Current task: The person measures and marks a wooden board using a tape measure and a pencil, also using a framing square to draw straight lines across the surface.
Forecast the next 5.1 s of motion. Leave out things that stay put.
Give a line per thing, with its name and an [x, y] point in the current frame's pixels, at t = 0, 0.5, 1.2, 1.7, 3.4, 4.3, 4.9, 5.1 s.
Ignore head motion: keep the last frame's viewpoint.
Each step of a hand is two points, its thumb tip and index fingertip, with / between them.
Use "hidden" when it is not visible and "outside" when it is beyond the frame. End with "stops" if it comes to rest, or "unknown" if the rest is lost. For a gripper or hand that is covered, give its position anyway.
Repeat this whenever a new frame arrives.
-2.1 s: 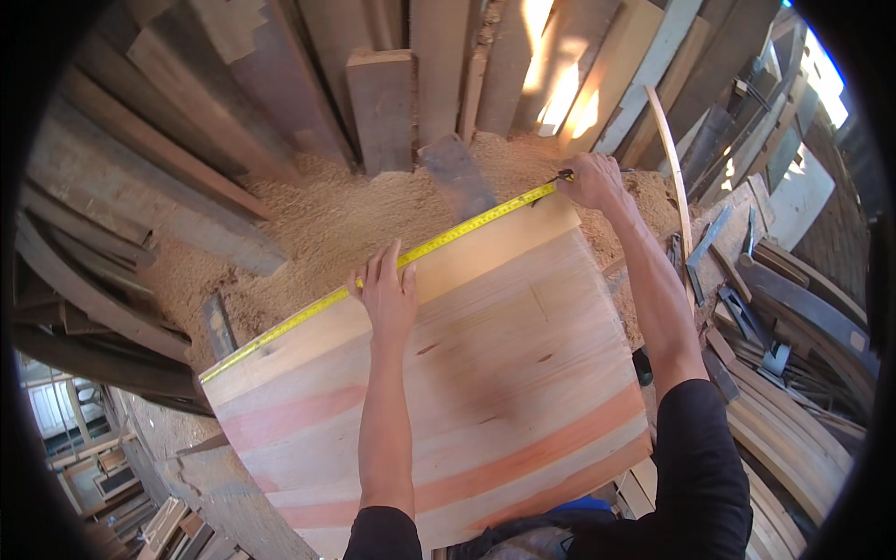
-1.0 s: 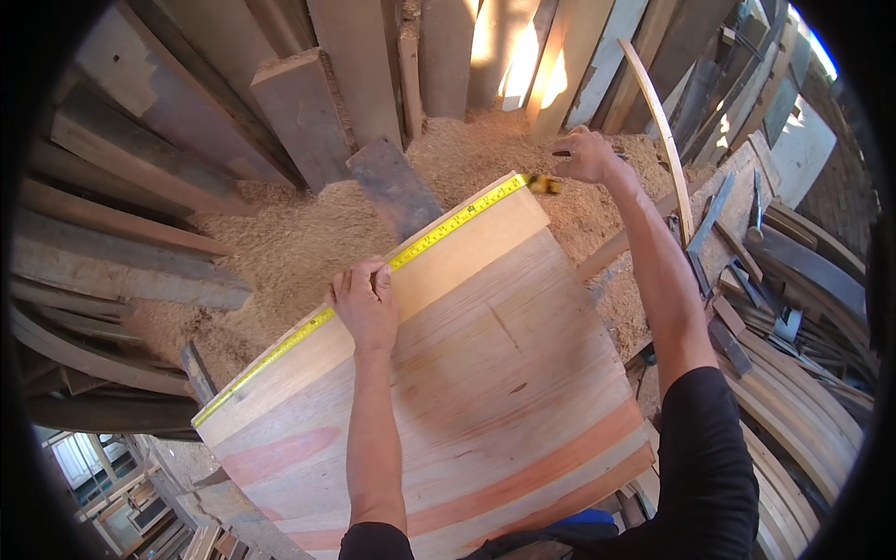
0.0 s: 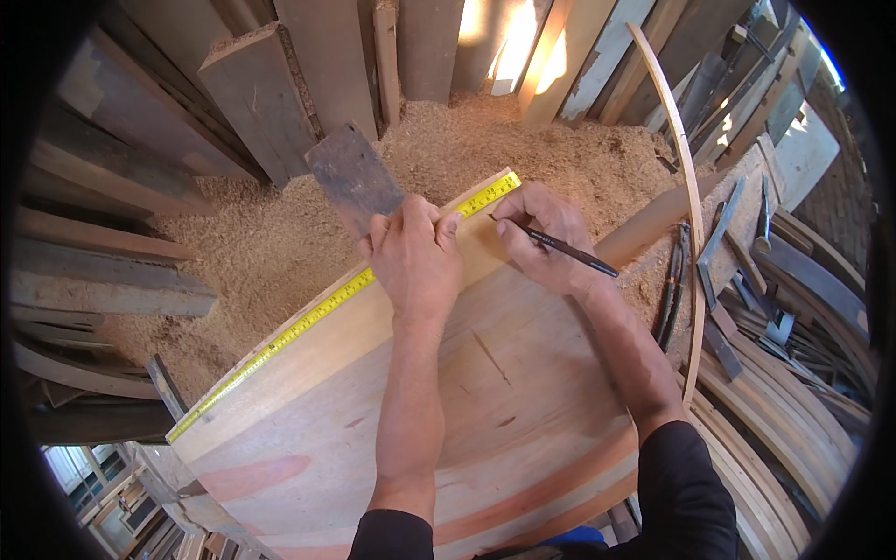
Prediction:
yellow and black tape measure: [515, 182] [511, 174] [516, 167] [516, 165] [523, 160] [538, 168] [488, 429] [473, 453]
black marking pencil: [554, 245] [535, 223] [537, 243] [542, 228] [543, 223] [575, 165] [496, 455] [478, 479]
left hand: [451, 216]/[434, 224] [452, 206]/[436, 213] [452, 212]/[447, 203] [452, 211]/[447, 208] [451, 210]/[447, 208] [449, 213]/[446, 212] [414, 437]/[407, 432] [420, 451]/[414, 446]
right hand: [504, 228]/[508, 217] [508, 182]/[499, 161] [492, 222]/[492, 203] [499, 213]/[497, 210] [495, 214]/[493, 210] [534, 170]/[533, 160] [471, 437]/[487, 404] [458, 460]/[474, 428]

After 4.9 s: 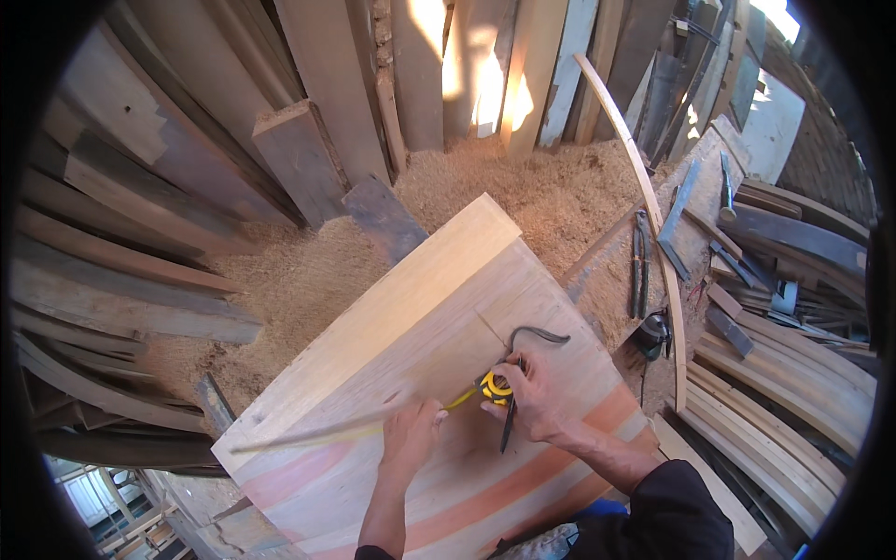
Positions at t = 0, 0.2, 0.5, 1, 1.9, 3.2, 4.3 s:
yellow and black tape measure: [497, 388] [488, 413] [494, 430] stops
black marking pencil: [510, 417] [497, 444] [551, 424] [666, 257] [500, 299] [486, 273] [485, 271]
steel framing square with dark handle: [678, 207] [678, 207] [678, 207] [674, 209] [457, 272] [470, 246] [471, 247]
left hand: [441, 415]/[435, 411] [448, 429]/[443, 427] [456, 443]/[452, 434] [455, 413]/[435, 388] [410, 261]/[408, 249] [450, 259]/[454, 231] [451, 258]/[450, 231]
right hand: [488, 406]/[496, 373] [479, 429]/[488, 396] [539, 386]/[547, 360] [661, 263]/[670, 258] [505, 309]/[511, 298] [494, 282]/[496, 261] [494, 281]/[496, 261]

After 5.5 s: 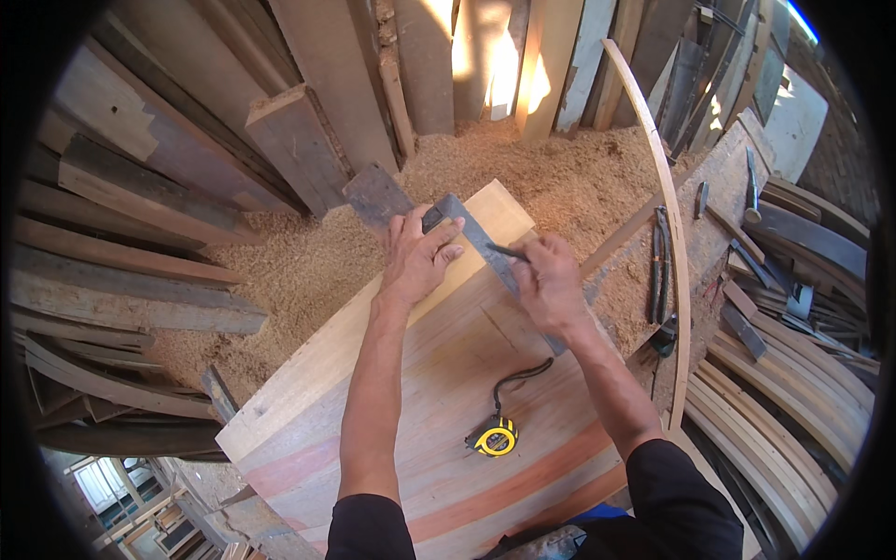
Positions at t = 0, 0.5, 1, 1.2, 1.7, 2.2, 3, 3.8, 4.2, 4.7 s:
yellow and black tape measure: [496, 440] [496, 440] [496, 440] [496, 440] [498, 438] [494, 425] [528, 459] [563, 440] [511, 520] [496, 532]
black marking pencil: [511, 253] [504, 222] [505, 228] [502, 228] [508, 413] [506, 397] [540, 426] [584, 423] hidden hidden
steel framing square with dark handle: [493, 256] [502, 265] [503, 266] [504, 267] [393, 334] [368, 442] [362, 469] stops
left hand: [457, 253]/[458, 224] [458, 252]/[459, 224] [457, 252]/[459, 225] [457, 251]/[459, 225] [340, 371]/[314, 353] [349, 479]/[331, 480] [487, 493]/[460, 478] [478, 509]/[447, 499] [470, 528]/[470, 519] [462, 537]/[464, 531]
right hand: [511, 266]/[515, 255] [498, 226]/[492, 210] [497, 231]/[489, 221] [494, 228]/[487, 217] [500, 453]/[498, 417] [492, 435]/[494, 408] [524, 465]/[529, 448] [561, 451]/[565, 427] [502, 542]/[507, 523] [492, 550]/[493, 527]

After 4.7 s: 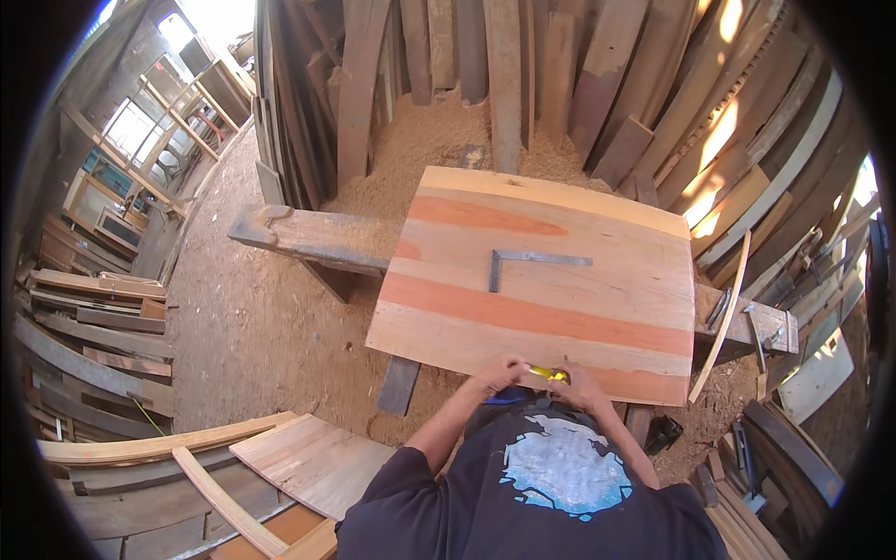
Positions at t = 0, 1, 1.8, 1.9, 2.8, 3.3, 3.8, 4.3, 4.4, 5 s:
yellow and black tape measure: [559, 375] [565, 368] [645, 389] [662, 397] [684, 394] [692, 391] [692, 392] [685, 396] stops
black marking pencil: hidden [575, 356] [654, 378] [670, 385] [676, 394] [694, 393] [688, 416] [685, 429] [684, 428] [678, 427]
left hand: [524, 367]/[521, 370] [369, 336]/[371, 339] [489, 373]/[487, 357] [530, 386]/[534, 372] [614, 396]/[617, 394] [635, 401]/[641, 397] [647, 415]/[657, 398] [632, 413]/[650, 404] stops
right hand: [548, 384]/[555, 374] [559, 371]/[569, 367] [639, 393]/[645, 390] [655, 399]/[660, 396] [674, 403]/[672, 395] [687, 393]/[692, 383] [680, 409]/[680, 398] [672, 415]/[675, 410] stops

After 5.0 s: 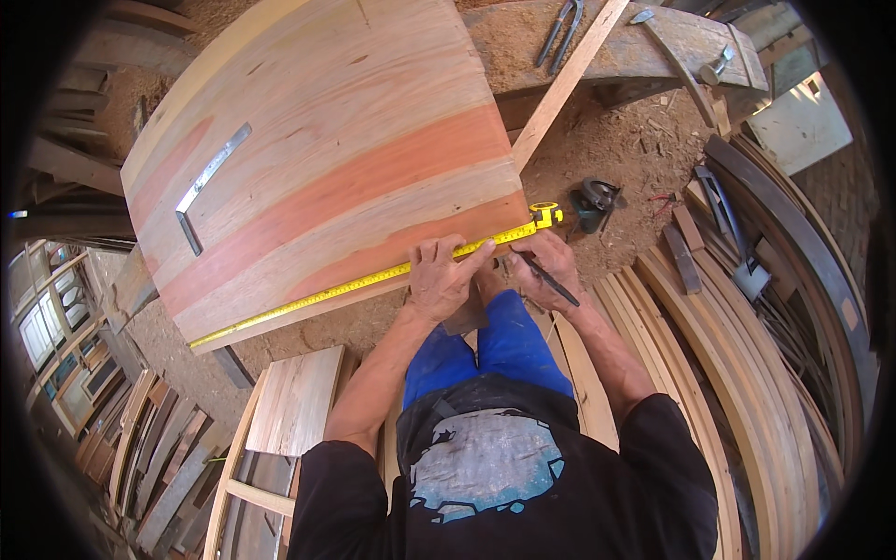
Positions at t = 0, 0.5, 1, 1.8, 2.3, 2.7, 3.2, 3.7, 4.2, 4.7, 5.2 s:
yellow and black tape measure: [546, 216] [550, 214] [548, 210] [545, 211] [545, 211] [548, 210] [549, 210] [545, 214] [553, 244] [414, 310] [282, 230]
black marking pencil: [547, 279] [559, 271] [552, 275] [550, 272] [550, 272] [550, 269] [551, 268] [554, 261] [558, 254] [424, 258] [297, 266]
left hand: [464, 268]/[491, 246] [484, 267]/[498, 243] [477, 250]/[483, 232] [473, 258]/[500, 243] [471, 258]/[499, 241] [470, 258]/[499, 241] [470, 259]/[500, 241] [471, 258]/[499, 242] [470, 264]/[474, 253] [388, 330]/[382, 329] [221, 212]/[195, 221]
right hand: [519, 259]/[519, 248] [524, 250]/[523, 241] [521, 256]/[522, 243] [519, 253]/[520, 244] [518, 252]/[519, 243] [518, 253]/[518, 244] [520, 251]/[520, 243] [540, 187]/[526, 188] [539, 258]/[551, 227] [407, 328]/[418, 287] [286, 243]/[309, 209]

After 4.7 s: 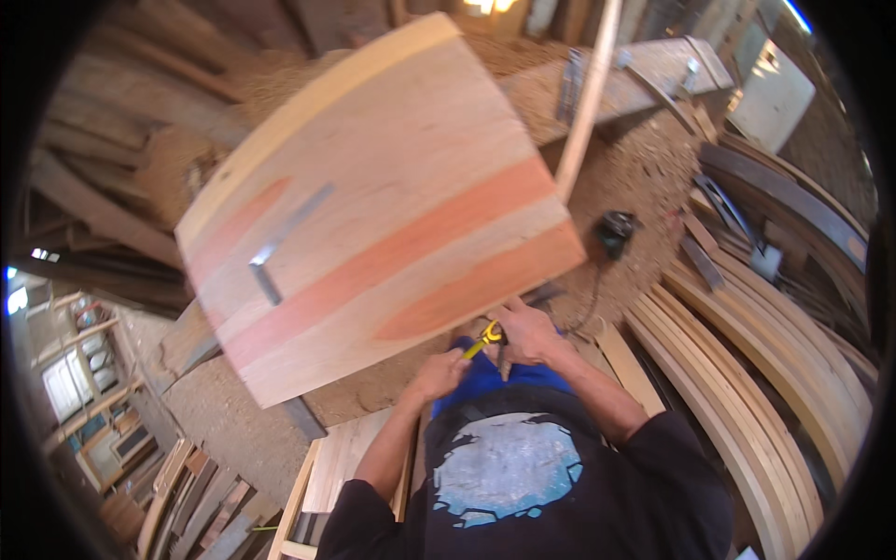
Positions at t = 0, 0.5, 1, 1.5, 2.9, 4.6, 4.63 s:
yellow and black tape measure: [494, 333] [374, 273] [380, 280] stops
black marking pencil: [498, 287] [384, 307] [449, 289] [538, 296] [557, 277] [585, 285] [585, 285]
steel framing square with dark handle: [287, 228] [297, 224] [305, 191] [501, 241] [526, 213] stops
left hand: [467, 361]/[460, 362] [293, 268]/[264, 278] [275, 247]/[277, 251] [518, 316]/[511, 298] [532, 299]/[551, 259] stops
right hand: [489, 351]/[493, 316] [373, 287]/[392, 256] [442, 279]/[446, 258] [523, 303]/[520, 304] [540, 284]/[539, 283] [575, 278]/[575, 268] [574, 278]/[574, 268]

